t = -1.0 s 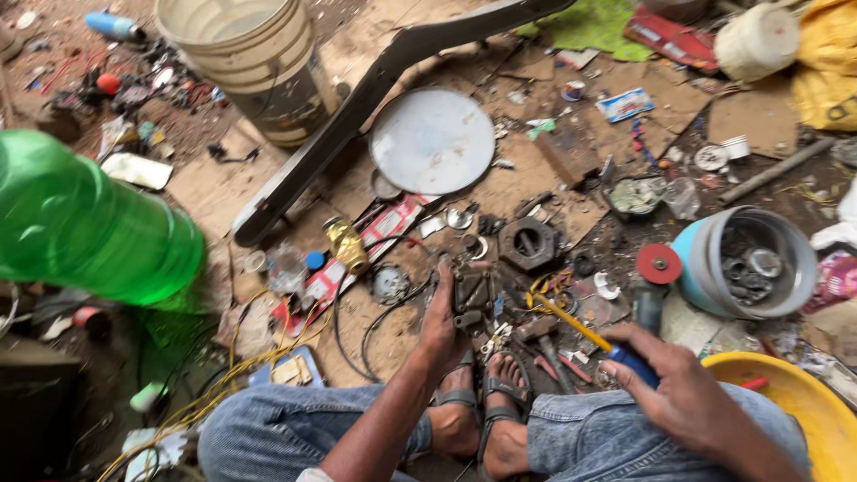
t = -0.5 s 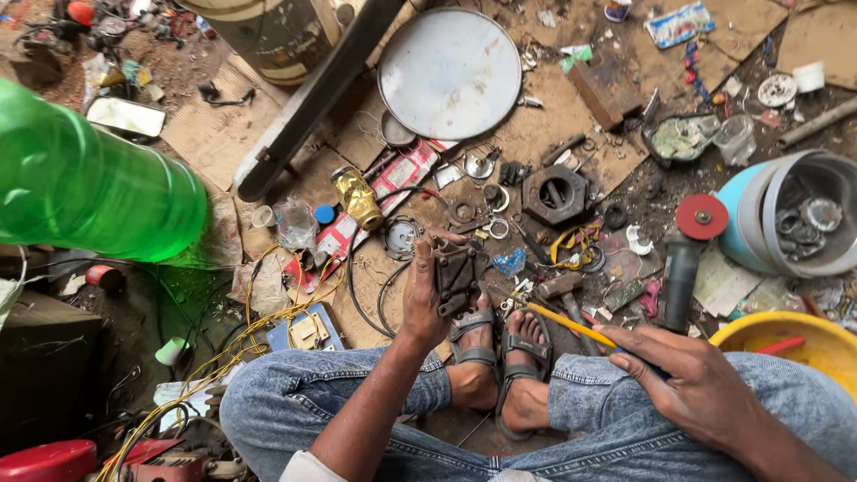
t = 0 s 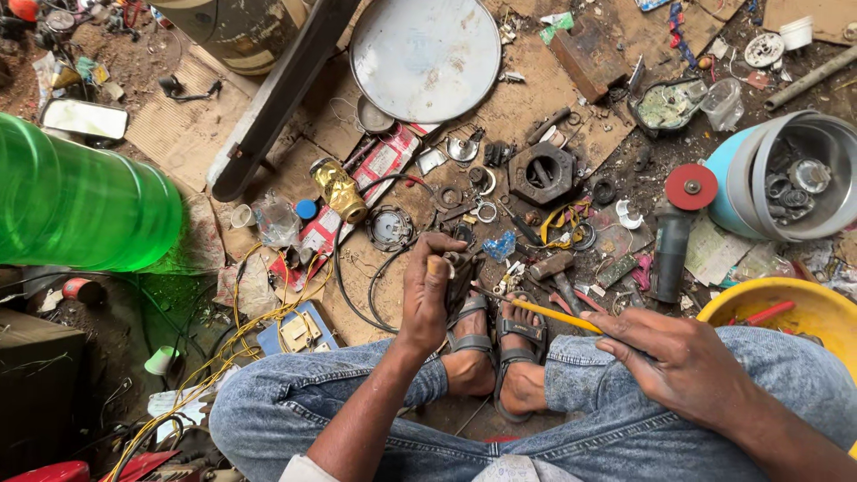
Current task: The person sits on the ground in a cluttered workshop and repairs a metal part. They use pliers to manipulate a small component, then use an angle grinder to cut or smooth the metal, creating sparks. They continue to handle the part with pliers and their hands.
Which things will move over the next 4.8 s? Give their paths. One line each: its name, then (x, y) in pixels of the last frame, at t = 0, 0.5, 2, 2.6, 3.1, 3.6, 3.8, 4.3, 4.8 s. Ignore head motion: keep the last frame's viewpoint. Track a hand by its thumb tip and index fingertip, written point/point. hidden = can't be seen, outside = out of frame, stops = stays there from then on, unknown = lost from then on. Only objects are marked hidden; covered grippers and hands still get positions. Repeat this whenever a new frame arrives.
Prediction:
dark metal part: (457, 277) (462, 285) (486, 304) (499, 310) (493, 314) (487, 321) (489, 322) (474, 301) (470, 294)
yellow-shafted screwdriver with blue handle: (573, 321) (572, 327) (576, 337) (585, 340) (582, 345) (577, 354) (578, 354) (563, 333) (563, 329)
left hand: (440, 263)/(460, 251) (448, 276)/(462, 259) (470, 286)/(483, 279) (483, 292)/(496, 288) (474, 287)/(487, 295) (468, 298)/(479, 289) (468, 297)/(479, 288) (452, 271)/(478, 271) (444, 266)/(480, 268)
right hand: (603, 351)/(584, 314) (602, 353)/(591, 322) (602, 349)/(598, 338) (604, 352)/(617, 358) (610, 367)/(627, 361) (614, 370)/(628, 363) (613, 368)/(625, 361) (587, 349)/(595, 352) (584, 346)/(601, 348)

